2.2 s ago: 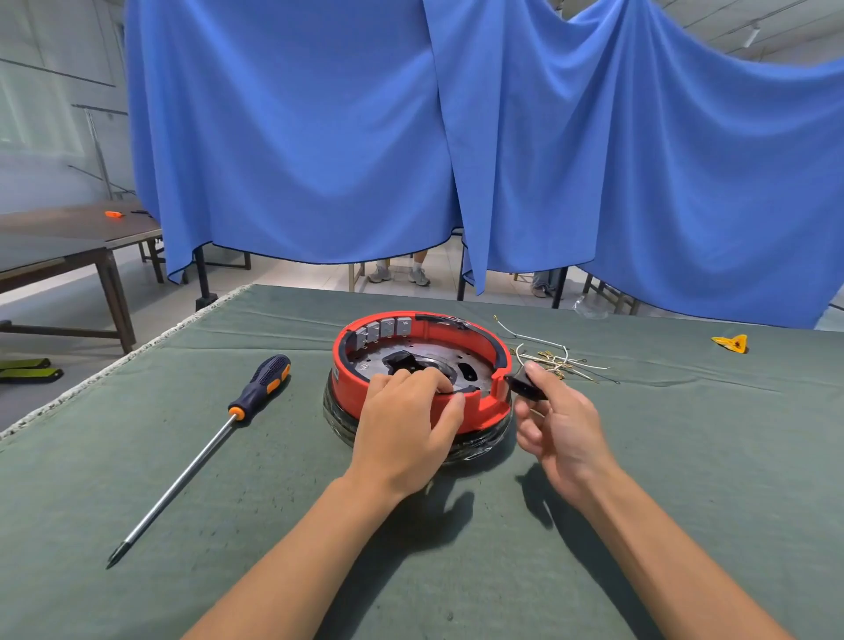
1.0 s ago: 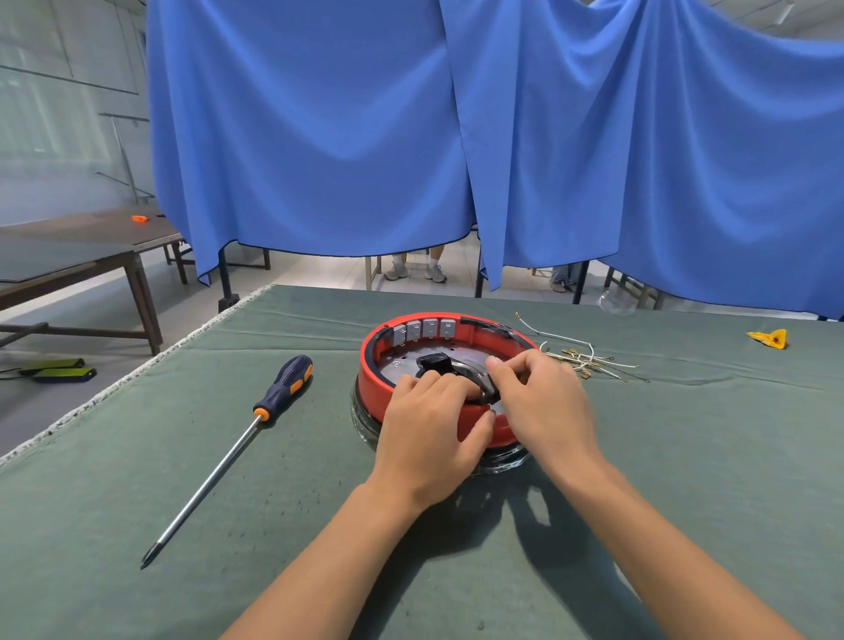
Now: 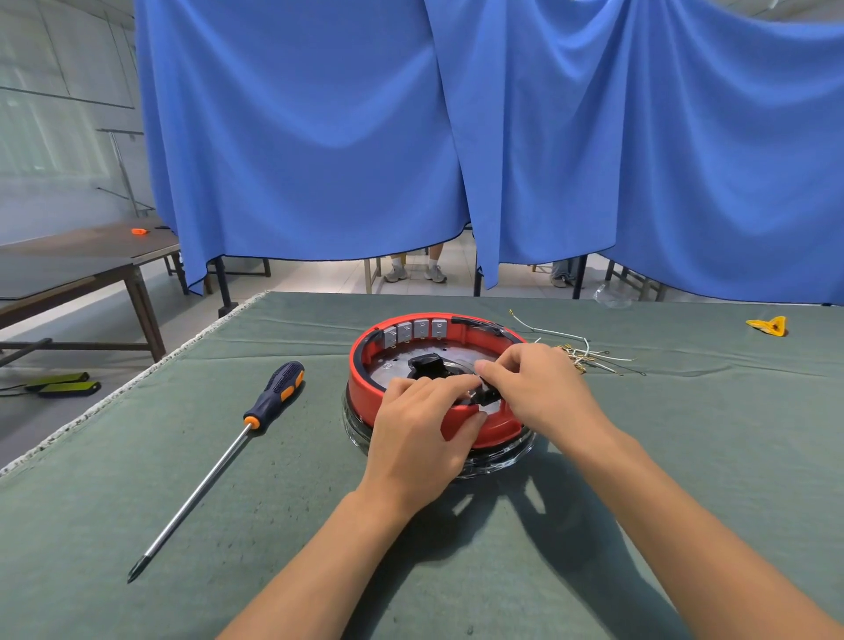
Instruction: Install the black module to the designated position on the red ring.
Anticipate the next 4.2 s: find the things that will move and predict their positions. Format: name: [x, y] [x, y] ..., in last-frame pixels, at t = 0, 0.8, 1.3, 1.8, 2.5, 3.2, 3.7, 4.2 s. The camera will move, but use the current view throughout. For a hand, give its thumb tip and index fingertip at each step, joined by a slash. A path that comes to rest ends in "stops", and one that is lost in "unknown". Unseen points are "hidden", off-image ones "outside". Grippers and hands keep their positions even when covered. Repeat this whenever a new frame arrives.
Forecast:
red ring housing on black base: [439, 388] [441, 389] [441, 387] [442, 385] [440, 386] [439, 388] [447, 412] [435, 422]
small black module: [485, 395] [489, 397] [487, 401] [493, 399] [493, 403] [491, 408] [334, 402] [334, 402]
left hand: [481, 413]/[477, 380] [479, 416]/[472, 391] [476, 415]/[471, 398] [488, 414]/[491, 378] [495, 434]/[485, 388] [491, 443]/[477, 400] [405, 379]/[402, 415] [476, 399]/[450, 443]
right hand: [475, 354]/[494, 391] [473, 367]/[518, 394] [468, 373]/[514, 393] [500, 369]/[501, 376] [487, 381]/[493, 380] [483, 391]/[480, 394] [531, 370]/[539, 354] [530, 373]/[540, 403]

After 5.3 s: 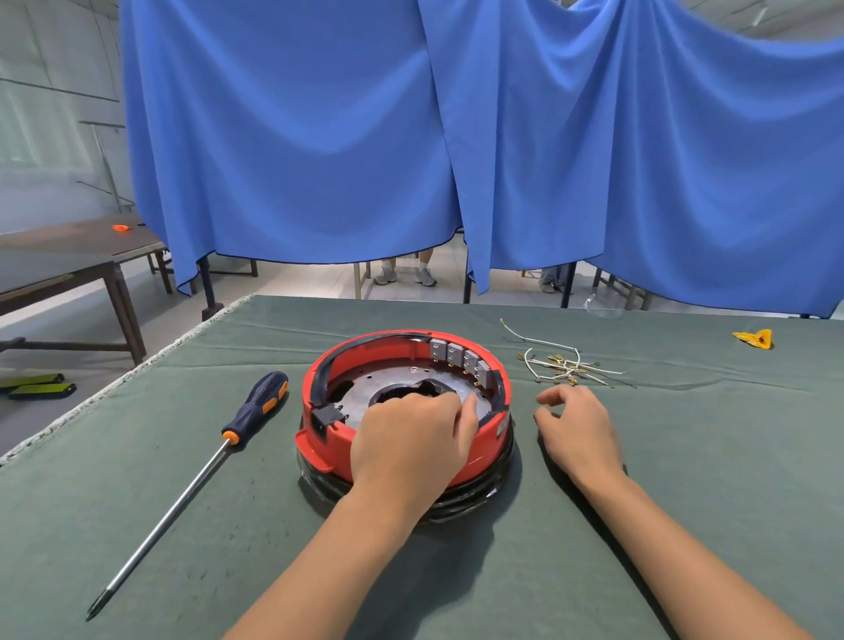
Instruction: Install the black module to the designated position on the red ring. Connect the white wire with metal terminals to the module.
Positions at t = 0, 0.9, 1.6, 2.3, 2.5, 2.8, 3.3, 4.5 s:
red ring housing on black base: [405, 420] [406, 420] [404, 438] [405, 437] [406, 436] [406, 437] [405, 435] [441, 452]
white wire with metal terminals: [550, 351] [536, 376] [555, 452] [563, 452] [567, 453] [562, 456] [575, 434] [549, 358]
left hand: [465, 407]/[438, 446] [461, 412]/[436, 448] [446, 414]/[413, 457] [443, 422]/[420, 460] [442, 423]/[418, 465] [440, 424]/[419, 464] [446, 412]/[421, 444] [432, 436]/[432, 460]
right hand: [544, 407]/[537, 397] [551, 375]/[540, 383] [585, 412]/[575, 402] [593, 421]/[592, 419] [595, 420]/[601, 413] [600, 446]/[607, 451] [601, 423]/[602, 430] [563, 377]/[558, 384]

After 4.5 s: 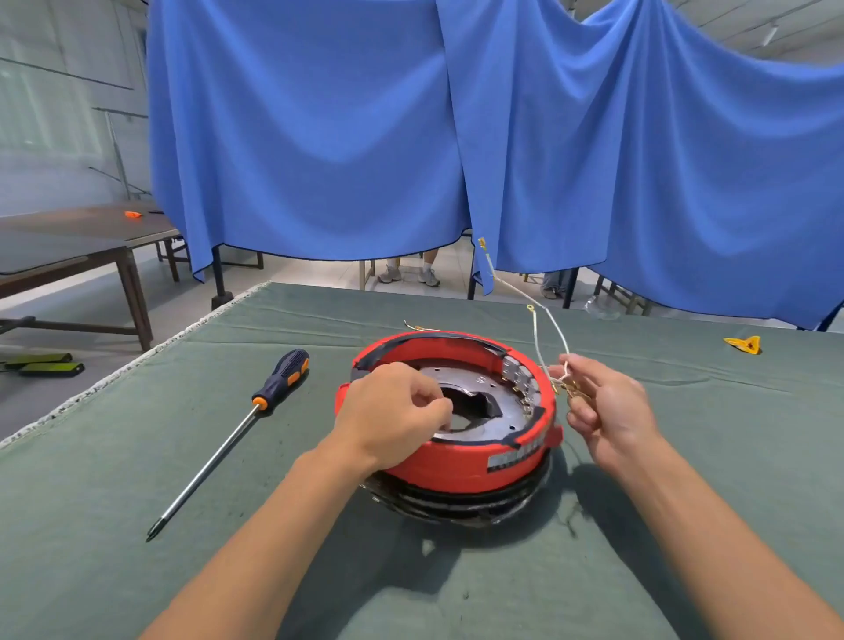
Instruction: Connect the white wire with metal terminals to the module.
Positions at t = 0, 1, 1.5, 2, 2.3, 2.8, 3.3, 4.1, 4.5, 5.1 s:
red ring housing on black base: [451, 422] [459, 432] [451, 431] [449, 435] [447, 441] [446, 445] [436, 447] [439, 439] stops
white wire with metal terminals: [551, 343] [494, 379] [498, 362] [487, 386] [486, 405] [494, 413] [488, 406] [478, 363] [482, 381] [495, 388]
left hand: [447, 402]/[446, 424] [474, 331]/[473, 335] [464, 315]/[471, 327] [474, 359]/[476, 371] [483, 384]/[483, 398] [486, 383]/[486, 390] [485, 383]/[487, 395] [425, 311]/[423, 318] [456, 351]/[474, 347] [483, 363]/[483, 372]
right hand: [563, 361]/[558, 366] [516, 363]/[515, 372] [542, 355]/[544, 349] [530, 373]/[516, 370] [527, 379]/[511, 372] [530, 373]/[526, 382] [505, 355]/[494, 365] [483, 349]/[481, 358] [482, 362]/[484, 372] [490, 350]/[486, 369]

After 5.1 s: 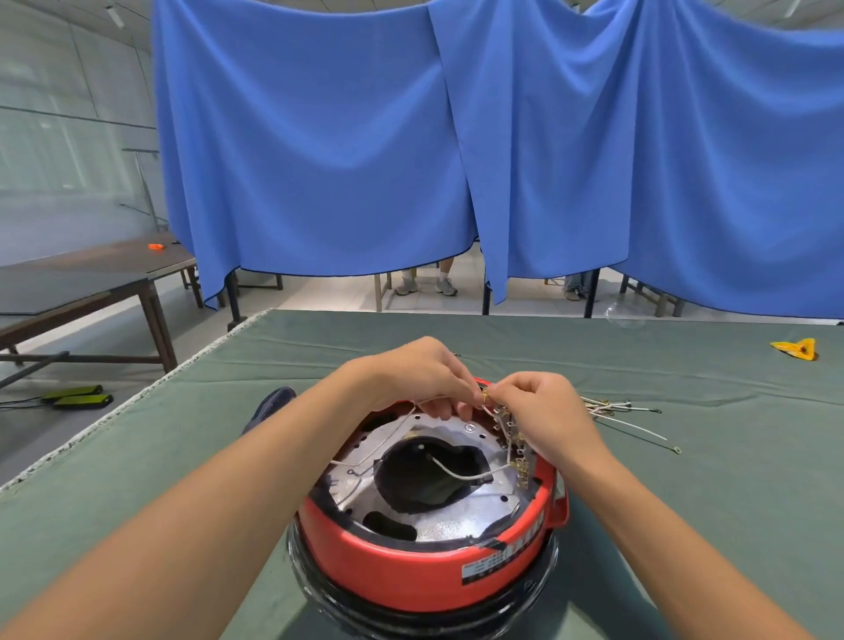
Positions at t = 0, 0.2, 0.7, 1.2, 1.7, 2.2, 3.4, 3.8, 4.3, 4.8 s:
white wire with metal terminals: [494, 429] [495, 435] [484, 464] [480, 473] [475, 471] [480, 473] [482, 476] [481, 473] stops
left hand: [480, 399]/[481, 410] [474, 406]/[473, 418] [488, 420]/[482, 429] [490, 429]/[484, 428] [482, 428]/[475, 433] [488, 425]/[484, 426] [487, 413]/[478, 420] [488, 412]/[483, 419] [482, 415]/[478, 429] [495, 418]/[485, 425]
right hand: [488, 383]/[482, 409] [500, 370]/[503, 368] [503, 377]/[508, 367] [502, 383]/[501, 373] [504, 384]/[499, 376] [505, 386]/[498, 378] [507, 385]/[497, 382] [505, 391]/[499, 383] [507, 397]/[499, 388] [506, 396]/[499, 391]

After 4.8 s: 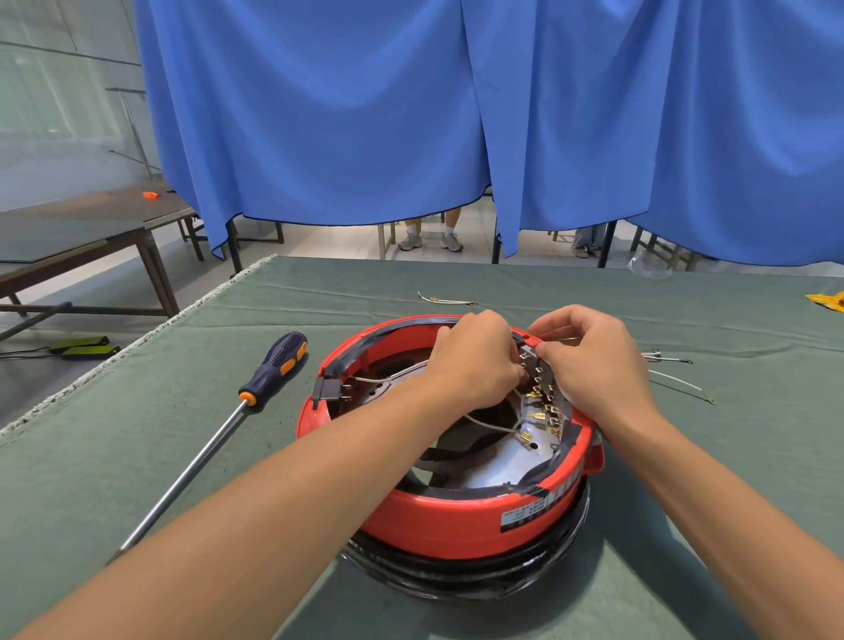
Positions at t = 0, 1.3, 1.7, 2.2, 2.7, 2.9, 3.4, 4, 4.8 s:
left hand: [522, 364]/[510, 371] [519, 384]/[521, 385] [519, 385]/[519, 384] [516, 379]/[514, 375] [516, 377]/[515, 375] [512, 377]/[512, 373] [510, 371]/[507, 364] [517, 377]/[515, 373] [517, 375]/[516, 372]

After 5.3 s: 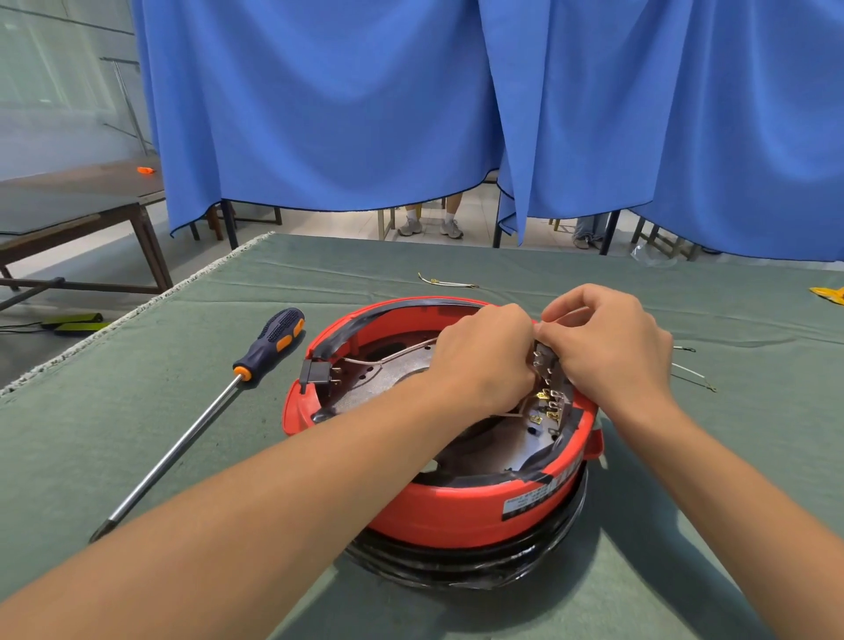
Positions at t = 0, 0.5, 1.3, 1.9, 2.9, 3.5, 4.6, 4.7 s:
white wire with metal terminals: [518, 409] [515, 403] [517, 403] [530, 395] [393, 353] [394, 354] [399, 350] [400, 349]
left hand: [521, 359]/[513, 365] [521, 357]/[512, 366] [518, 362]/[505, 376] [542, 391]/[540, 380] [523, 376]/[527, 367] [515, 375]/[527, 374] [526, 370]/[522, 374] [528, 372]/[523, 376]
right hand: [538, 319]/[548, 325] [536, 316]/[543, 310] [534, 314]/[543, 316] [532, 318]/[541, 323] [540, 342]/[558, 358] [536, 344]/[556, 356] [544, 336]/[553, 352] [543, 337]/[554, 352]

